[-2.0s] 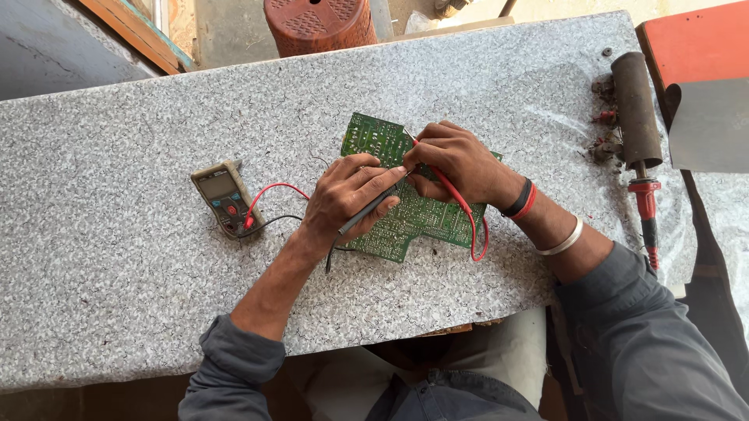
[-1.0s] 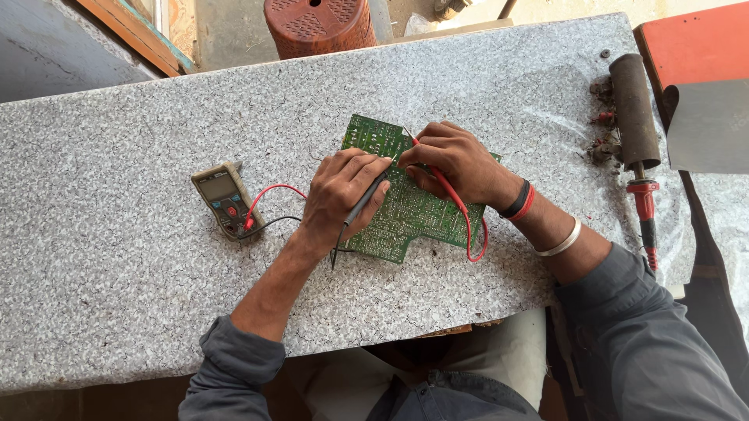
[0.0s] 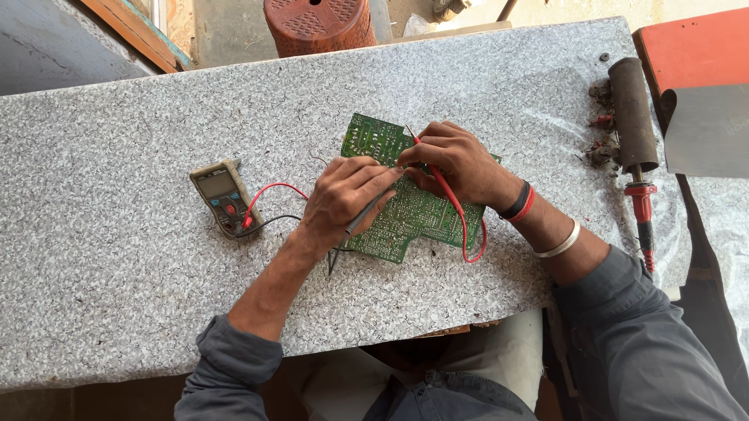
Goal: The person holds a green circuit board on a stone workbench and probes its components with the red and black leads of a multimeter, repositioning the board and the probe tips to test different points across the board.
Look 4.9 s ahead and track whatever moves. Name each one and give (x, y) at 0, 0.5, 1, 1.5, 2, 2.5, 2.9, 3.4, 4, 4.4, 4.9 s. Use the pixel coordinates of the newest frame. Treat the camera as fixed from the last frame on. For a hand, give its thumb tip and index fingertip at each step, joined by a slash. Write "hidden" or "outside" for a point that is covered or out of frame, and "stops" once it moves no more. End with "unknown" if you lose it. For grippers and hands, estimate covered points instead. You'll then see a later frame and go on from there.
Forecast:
black multimeter probe: (370, 206) (372, 205) (372, 207) (353, 187) (352, 188) (354, 188) (356, 189) (357, 187) (357, 185) (357, 185) (364, 202)
left hand: (397, 191)/(402, 173) (395, 192)/(401, 174) (395, 193)/(401, 175) (388, 190)/(390, 171) (382, 191)/(384, 170) (383, 191)/(387, 171) (386, 190)/(389, 171) (387, 187)/(391, 169) (388, 186)/(392, 167) (386, 185)/(390, 165) (380, 187)/(388, 171)

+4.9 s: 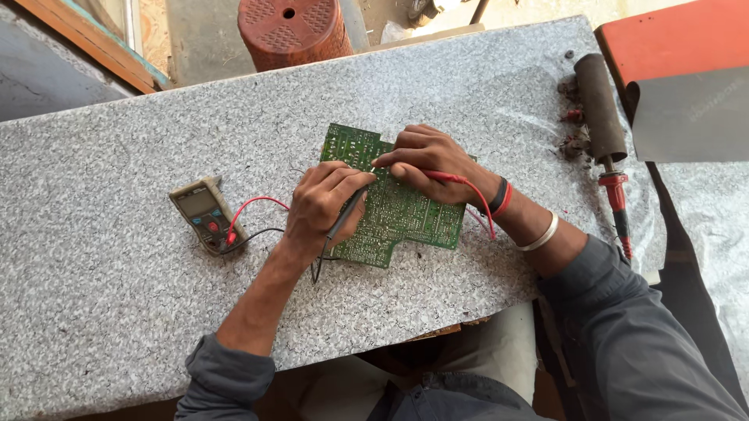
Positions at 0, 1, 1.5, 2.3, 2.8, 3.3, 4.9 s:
green circuit board: (392, 199) (393, 198) (393, 199) (393, 197) (377, 203) (376, 203) (351, 192)
red multimeter probe: (427, 173) (411, 171) (422, 177) (410, 174) (399, 182) (396, 181) (367, 164)
black multimeter probe: (348, 209) (348, 207) (346, 203) (347, 204) (335, 212) (330, 218) hidden
left hand: (363, 193)/(370, 177) (368, 192)/(369, 174) (366, 186)/(368, 164) (371, 187)/(373, 163) (359, 195)/(362, 169) (363, 204)/(360, 177) (321, 193)/(335, 181)
right hand: (390, 170)/(375, 161) (381, 178)/(374, 153) (383, 179)/(399, 163) (386, 176)/(385, 161) (375, 186)/(376, 167) (372, 184)/(372, 166) (330, 148)/(342, 130)

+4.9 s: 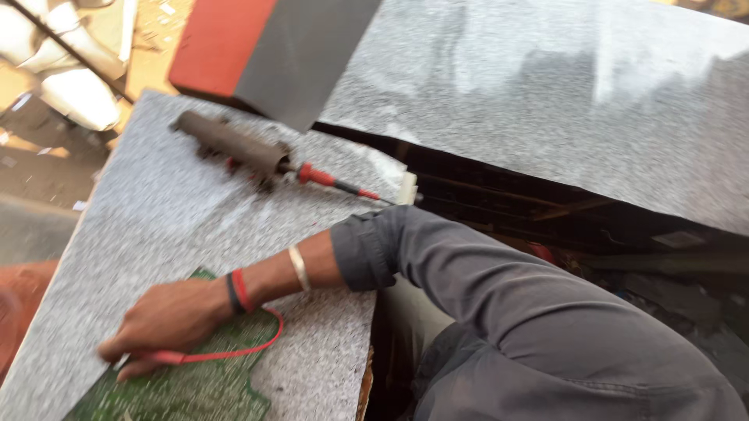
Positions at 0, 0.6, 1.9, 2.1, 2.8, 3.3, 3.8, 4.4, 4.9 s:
green circuit board: (187, 377) (182, 379) (206, 333) (207, 334) (204, 315) (210, 304) (210, 311) (169, 323) (188, 322)
red multimeter probe: (158, 357) (167, 330) (180, 286) (183, 285) (183, 267) (188, 258) (188, 259) (176, 233) (195, 211)
black multimeter probe: hidden outside (184, 417) (187, 419) (184, 395) (195, 381) (192, 398) outside outside
left hand: (177, 403)/(166, 389) outside/(145, 405) (182, 381)/(159, 366) (182, 379)/(161, 364) (181, 365)/(159, 352) (192, 350)/(169, 337) (185, 360)/(159, 350) outside outside
right hand: (100, 408)/(97, 374) (148, 352)/(117, 345) (147, 312)/(124, 309) (148, 310)/(119, 312) (153, 289)/(131, 289) (160, 277)/(141, 278) (160, 281)/(143, 281) (148, 265)/(124, 258) (160, 236)/(185, 231)

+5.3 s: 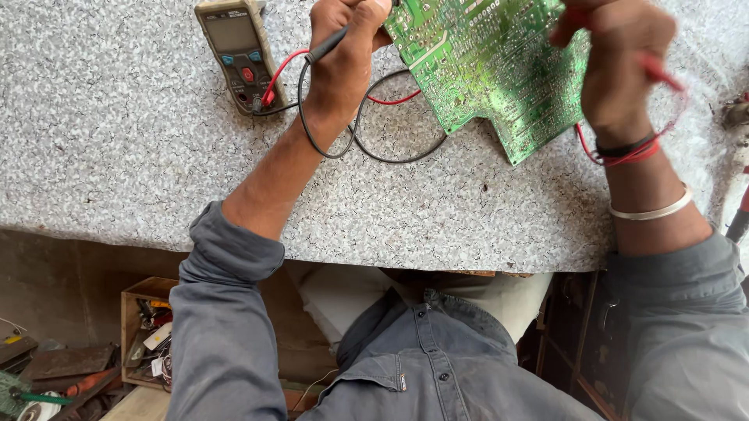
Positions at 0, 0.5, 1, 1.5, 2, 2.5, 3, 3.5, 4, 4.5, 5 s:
green circuit board: (497, 56) (510, 62) (509, 56) (531, 51) (537, 46) (535, 40) (534, 35) (502, 47) (511, 48) stops
red multimeter probe: (650, 64) (545, 94) (547, 87) (518, 112) (510, 111) (517, 96) (535, 91) (551, 73) (568, 79) (546, 85) (546, 86)
black multimeter probe: (334, 40) (356, 53) (359, 55) (382, 74) (392, 67) (363, 55) (397, 64) (360, 49) (368, 61) stops
left hand: outside/(391, 27) (397, 19)/outside (399, 22)/outside (421, 36)/(440, 11) (429, 34)/(448, 8) (409, 3)/(419, 1) (420, 25)/(461, 63) (425, 33)/(436, 46) (444, 66)/(449, 40) stops
right hand: (586, 13)/(574, 11) (489, 91)/(492, 76) (490, 84)/(492, 70) (474, 88)/(481, 76) (480, 89)/(481, 78) (492, 70)/(497, 59) (512, 41)/(518, 39) (516, 52)/(512, 31) (520, 54)/(510, 43) (490, 73)/(499, 64) (490, 67)/(498, 59)

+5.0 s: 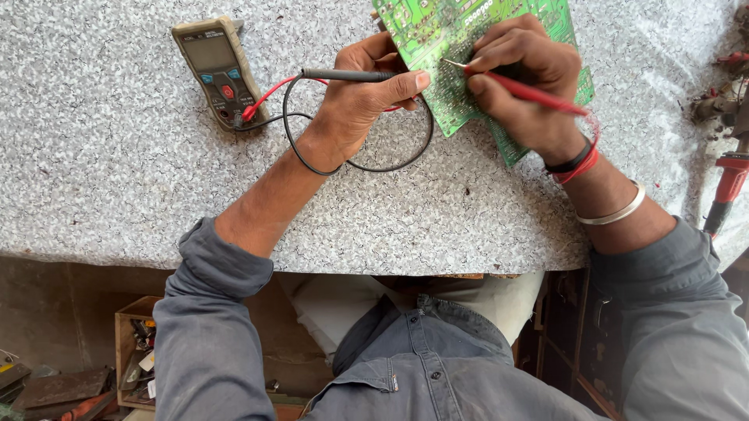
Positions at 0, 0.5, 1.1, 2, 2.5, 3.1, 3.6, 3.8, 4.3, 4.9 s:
green circuit board: (487, 56) (494, 43) (494, 43) (459, 26) (424, 19) (448, 19) (475, 26) (480, 24) (481, 23) (465, 16)
red multimeter probe: (524, 91) (526, 109) (525, 108) (475, 118) (419, 94) (443, 108) (469, 106) (475, 105) (461, 108) (463, 104)
black multimeter probe: (350, 75) (354, 86) (359, 88) (333, 93) (280, 79) (309, 83) (348, 97) (354, 95) (351, 95) (345, 93)
left hand: (424, 81)/(427, 52) (430, 89)/(436, 45) (432, 92)/(435, 49) (389, 81)/(402, 56) (334, 65)/(349, 35) (363, 85)/(383, 42) (408, 102)/(410, 78) (412, 101)/(413, 79) (408, 97)/(414, 75) (410, 92)/(409, 75)
right hand: (469, 76)/(477, 67) (477, 83)/(486, 76) (481, 88)/(488, 71) (430, 100)/(435, 75) (384, 92)/(385, 55) (405, 101)/(408, 66) (431, 86)/(440, 67) (433, 84)/(446, 69) (412, 132)/(435, 70) (414, 116)/(440, 76)

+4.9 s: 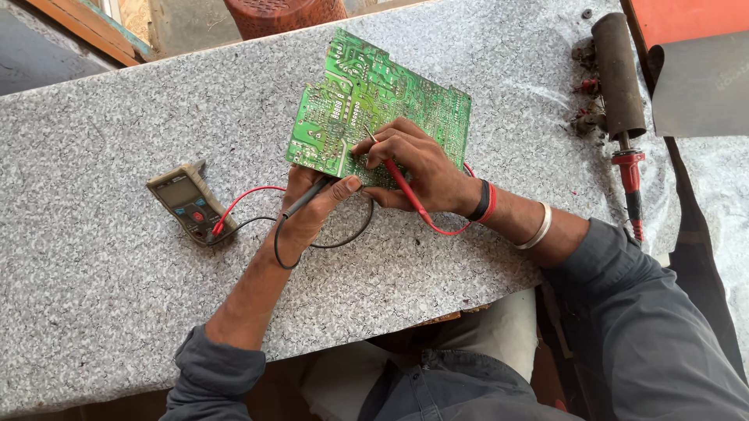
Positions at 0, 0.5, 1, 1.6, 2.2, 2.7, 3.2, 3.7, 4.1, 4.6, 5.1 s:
green circuit board: (380, 117) (380, 116) (391, 114) (400, 127) (397, 126) (400, 127) (398, 137) (417, 150) (419, 152) (426, 157) (427, 155)
red multimeter probe: (400, 180) (406, 177) (419, 168) (441, 164) (472, 146) (470, 144) (469, 154) (461, 173) (458, 181) (455, 197) (455, 190)
black multimeter probe: (304, 198) (310, 194) (325, 204) (348, 208) (334, 199) (337, 200) (325, 197) (336, 202) (343, 210) (356, 225) (357, 220)
left hand: (357, 181)/(354, 168) (362, 180)/(354, 164) (378, 189)/(366, 175) (398, 197)/(385, 181) (388, 190)/(376, 174) (390, 191)/(376, 182) (373, 192)/(367, 179) (384, 195)/(382, 175) (396, 198)/(392, 172) (407, 210)/(402, 179) (407, 205)/(402, 181)
right hand: (364, 201)/(374, 166) (371, 193)/(380, 164) (377, 166)/(387, 149) (391, 158)/(411, 144) (423, 136)/(405, 138) (417, 139)/(421, 147) (417, 145)/(420, 154) (405, 164)/(407, 161) (404, 174)/(405, 167) (404, 187)/(407, 179) (400, 183)/(402, 174)

